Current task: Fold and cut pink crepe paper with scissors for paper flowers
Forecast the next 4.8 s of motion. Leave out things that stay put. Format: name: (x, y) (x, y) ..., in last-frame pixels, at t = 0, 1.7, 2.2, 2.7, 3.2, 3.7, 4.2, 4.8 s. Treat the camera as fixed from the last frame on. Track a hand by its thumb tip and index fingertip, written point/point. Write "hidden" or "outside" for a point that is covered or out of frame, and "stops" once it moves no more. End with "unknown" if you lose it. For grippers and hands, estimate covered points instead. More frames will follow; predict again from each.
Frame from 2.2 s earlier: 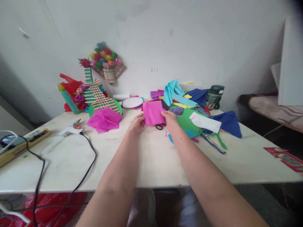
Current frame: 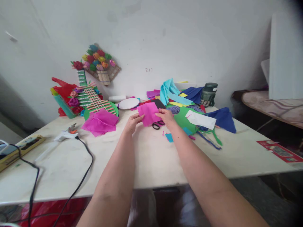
left hand: (145, 116)/(144, 116) (144, 116)/(140, 110) (145, 116)/(141, 110) (147, 118)/(145, 119) stops
right hand: (155, 114)/(157, 114) (156, 115)/(156, 106) (154, 113)/(155, 116) (153, 115)/(156, 118) (153, 115)/(159, 118) (153, 115)/(159, 118) unknown

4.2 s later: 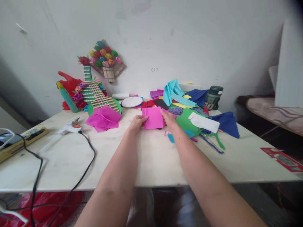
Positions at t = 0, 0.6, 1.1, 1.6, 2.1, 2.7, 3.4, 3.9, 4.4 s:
stiff pink paper square: (154, 118) (152, 117) (153, 118) (153, 116) (152, 115) (151, 116) (183, 98) (212, 125) (212, 125)
left hand: (150, 117)/(149, 118) (150, 117)/(149, 117) (150, 118)/(149, 118) (148, 116)/(148, 117) (147, 115)/(146, 117) (148, 115)/(148, 116) (144, 113)/(144, 113) (146, 113)/(146, 113) (144, 112)/(144, 115)

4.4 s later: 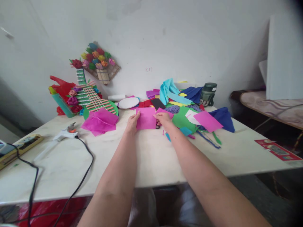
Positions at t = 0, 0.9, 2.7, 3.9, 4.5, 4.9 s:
pink crepe paper square: (146, 119) (147, 119) (136, 113) (137, 113) (137, 111) (139, 112)
long pink crepe paper strip: (164, 113) (164, 113) (164, 113) (157, 116) (154, 113) (149, 121)
black-handled scissors: (158, 125) (158, 125) (155, 123) (175, 119) stops
left hand: (141, 112)/(141, 115) (141, 114)/(142, 115) (134, 112)/(133, 116) (135, 112)/(134, 115) (134, 112)/(134, 114) (137, 113)/(142, 111)
right hand: (154, 116)/(155, 117) (155, 116)/(156, 116) (154, 123)/(153, 119) (162, 123)/(160, 122) (162, 111)/(162, 112) (153, 118)/(153, 119)

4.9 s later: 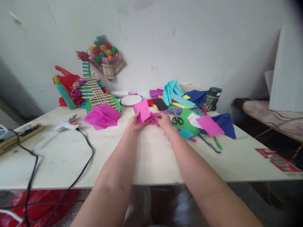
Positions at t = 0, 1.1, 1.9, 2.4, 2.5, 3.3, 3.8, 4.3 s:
pink crepe paper square: (142, 110) (143, 113) (144, 114) (134, 111) (135, 111) (140, 110) (140, 113) (148, 115)
left hand: (139, 111)/(144, 110) (140, 113)/(144, 111) (141, 113)/(144, 111) (132, 110)/(131, 107) (133, 110)/(133, 107) (134, 108)/(138, 106) (136, 109)/(138, 109) (143, 109)/(147, 111)
right hand: (155, 118)/(155, 118) (150, 123)/(151, 123) (151, 123)/(151, 124) (159, 115)/(159, 115) (160, 114)/(160, 114) (149, 122)/(145, 118) (146, 126)/(142, 122) (152, 113)/(151, 114)

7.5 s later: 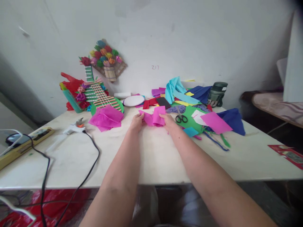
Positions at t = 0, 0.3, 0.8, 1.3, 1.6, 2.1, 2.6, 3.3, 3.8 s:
pink crepe paper square: (159, 115) (160, 114) (158, 116) (170, 114) (168, 111) (156, 115) (155, 116) stops
long pink crepe paper strip: (152, 119) (151, 117) (150, 117) (155, 118) (155, 117) (150, 117) (150, 118) (167, 116) (168, 116)
left hand: (146, 113)/(146, 115) (149, 116)/(149, 113) (141, 112)/(140, 113) (145, 113)/(144, 114) (145, 114)/(147, 113) (147, 113)/(151, 111) stops
right hand: (159, 115)/(159, 113) (159, 115)/(159, 113) (160, 115)/(160, 114) (169, 113)/(171, 111) (169, 108)/(169, 107) (157, 114)/(157, 113) stops

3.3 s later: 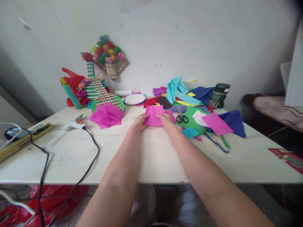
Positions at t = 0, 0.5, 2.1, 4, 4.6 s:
pink crepe paper square: (154, 115) (154, 116) (152, 116) (147, 118) (146, 118)
long pink crepe paper strip: (168, 116) (169, 116) (162, 118) stops
left hand: (151, 115)/(153, 112) (151, 115)/(152, 112) (149, 114)/(147, 114) (142, 114)/(141, 113) unknown
right hand: (157, 115)/(157, 114) (157, 115)/(157, 114) (166, 114)/(166, 112) (141, 122)/(144, 113) (141, 122)/(144, 113)

